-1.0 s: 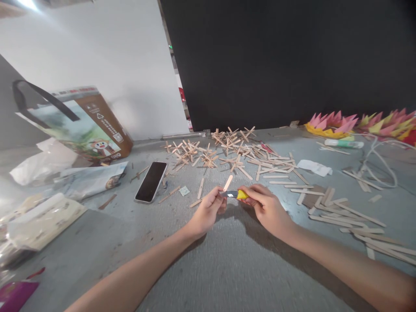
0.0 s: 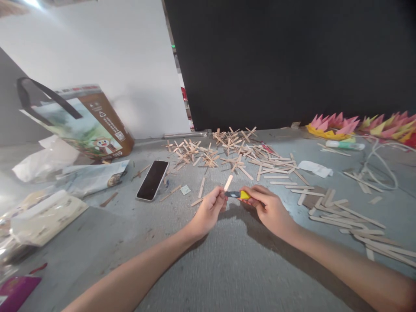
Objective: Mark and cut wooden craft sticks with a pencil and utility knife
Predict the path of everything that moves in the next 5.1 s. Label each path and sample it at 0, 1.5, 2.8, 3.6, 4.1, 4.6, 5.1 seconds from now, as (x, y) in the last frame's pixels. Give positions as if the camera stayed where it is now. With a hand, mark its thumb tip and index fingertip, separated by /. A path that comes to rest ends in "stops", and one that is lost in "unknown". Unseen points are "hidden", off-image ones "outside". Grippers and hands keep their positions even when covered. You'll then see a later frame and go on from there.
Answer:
yellow utility knife: (245, 195) (246, 193) (240, 200) (241, 200) (243, 205) (250, 199) (252, 195)
wooden craft stick: (228, 185) (226, 182) (221, 182) (223, 183) (226, 184) (228, 185) (236, 217)
left hand: (227, 192)/(225, 202) (226, 189)/(225, 199) (225, 190)/(226, 195) (223, 188)/(221, 195) (221, 190)/(221, 195) (222, 190)/(222, 187) (230, 203)/(234, 208)
right hand: (253, 197)/(238, 191) (252, 194)/(242, 189) (245, 205)/(236, 194) (245, 205)/(236, 195) (241, 210)/(236, 196) (249, 204)/(240, 191) (250, 199)/(246, 189)

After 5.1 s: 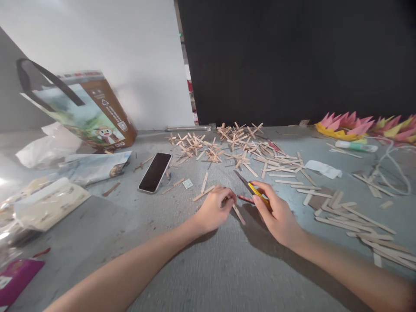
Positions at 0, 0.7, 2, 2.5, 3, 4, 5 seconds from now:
yellow utility knife: (257, 192) (291, 205) (255, 222) (252, 222) (253, 224) (254, 226) (245, 221)
wooden craft stick: (239, 214) (235, 210) (230, 222) stops
left hand: (233, 200)/(237, 205) (245, 219)/(240, 203) (233, 243)/(237, 213) stops
right hand: (255, 197)/(250, 186) (290, 215)/(277, 197) (262, 228)/(245, 215) (263, 229)/(243, 215) unknown

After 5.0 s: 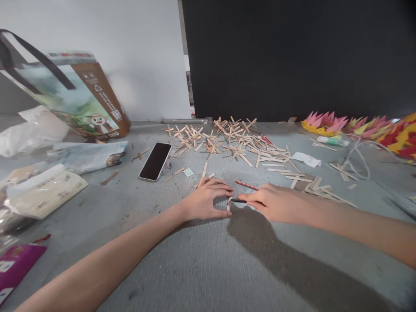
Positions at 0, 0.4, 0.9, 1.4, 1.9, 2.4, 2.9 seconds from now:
yellow utility knife: (243, 201) (237, 200) (249, 205) stops

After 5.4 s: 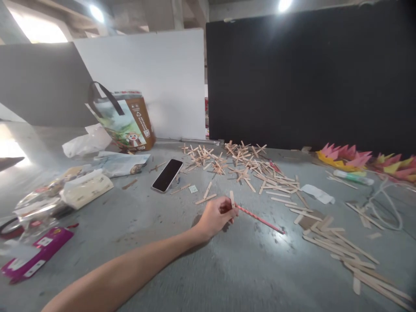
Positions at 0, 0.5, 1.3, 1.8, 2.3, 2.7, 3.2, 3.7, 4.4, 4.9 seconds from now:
left hand: (242, 210)/(236, 211) (240, 208)/(235, 208) (236, 214)/(229, 188) (235, 211)/(232, 192) (234, 210)/(232, 193) (235, 209)/(232, 193) (234, 210)/(234, 194) (233, 211)/(234, 196) stops

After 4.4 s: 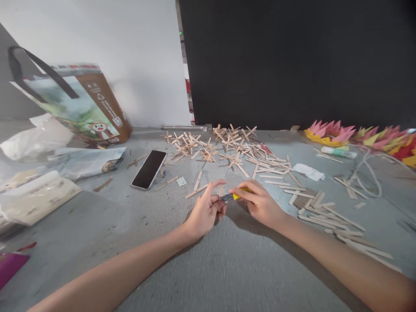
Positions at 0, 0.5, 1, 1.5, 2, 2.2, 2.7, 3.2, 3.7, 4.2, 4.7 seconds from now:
yellow utility knife: (237, 196) (236, 196) (236, 196) (234, 196) (236, 196) (235, 197) (235, 196) (236, 195) (245, 185) (237, 196) (237, 200)
left hand: (224, 202)/(225, 185) (222, 201)/(224, 184) (223, 200)/(225, 185) (223, 202)/(225, 185) (225, 200)/(222, 183) (225, 203)/(223, 183) (226, 200)/(221, 184) (227, 203)/(223, 185) (229, 202)/(224, 187) (227, 202)/(223, 185) (225, 210)/(230, 190)
right hand: (243, 196)/(227, 190) (243, 196)/(227, 191) (244, 196)/(227, 192) (243, 198)/(225, 193) (241, 197)/(227, 190) (241, 198)/(225, 191) (241, 197)/(227, 190) (243, 197)/(228, 190) (247, 189)/(237, 183) (240, 200)/(229, 191) (241, 200)/(227, 194)

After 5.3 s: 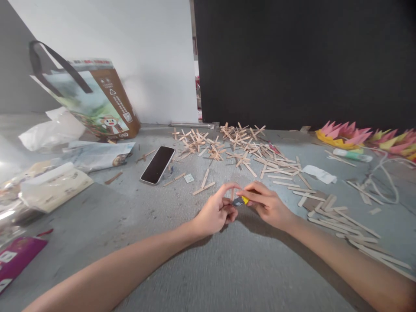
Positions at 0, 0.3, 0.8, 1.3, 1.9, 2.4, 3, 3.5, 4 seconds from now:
yellow utility knife: (245, 199) (246, 199) (246, 199) (247, 196) (259, 187) (247, 196) stops
left hand: (235, 211)/(240, 192) (234, 210)/(239, 193) (232, 209)/(238, 193) (237, 206)/(234, 192) (238, 204)/(232, 191) (241, 201)/(234, 187) stops
right hand: (249, 200)/(235, 194) (249, 199)/(235, 193) (248, 199)/(236, 193) (249, 197)/(238, 189) (259, 189)/(247, 182) (251, 195)/(240, 193) stops

